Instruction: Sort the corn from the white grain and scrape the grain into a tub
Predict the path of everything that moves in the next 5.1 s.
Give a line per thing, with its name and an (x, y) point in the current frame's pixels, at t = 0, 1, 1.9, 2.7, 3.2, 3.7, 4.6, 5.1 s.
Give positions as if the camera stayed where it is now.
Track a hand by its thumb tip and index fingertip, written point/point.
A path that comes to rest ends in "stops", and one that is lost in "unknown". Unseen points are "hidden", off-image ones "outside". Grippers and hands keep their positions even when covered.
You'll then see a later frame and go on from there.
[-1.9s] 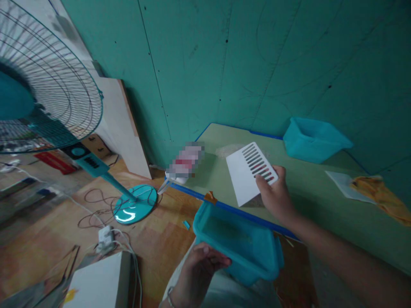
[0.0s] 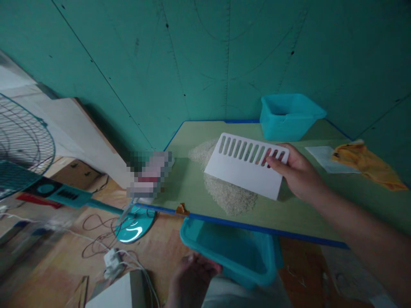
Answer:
white slotted plastic scraper: (247, 165) (238, 182) (234, 193) (234, 190) (233, 188) (233, 191) (243, 186) (235, 186)
pile of white grain: (226, 187) (222, 150) (221, 155) (221, 152) (220, 152) (221, 153) (217, 151) (217, 149)
right hand: (262, 159)/(266, 156) (251, 172)/(255, 168) (247, 183)/(250, 178) (247, 180)/(250, 176) (247, 179)/(251, 175) (247, 182)/(250, 178) (261, 182)/(264, 174) (255, 184)/(257, 176)

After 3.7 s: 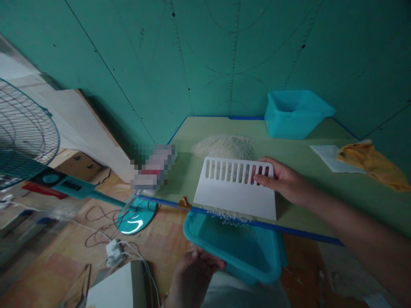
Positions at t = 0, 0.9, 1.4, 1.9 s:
white slotted plastic scraper: (236, 187) (247, 181) (238, 182) (253, 182)
right hand: (251, 177)/(254, 173) (265, 178)/(268, 170) (259, 180)/(261, 172) (270, 174)/(272, 166)

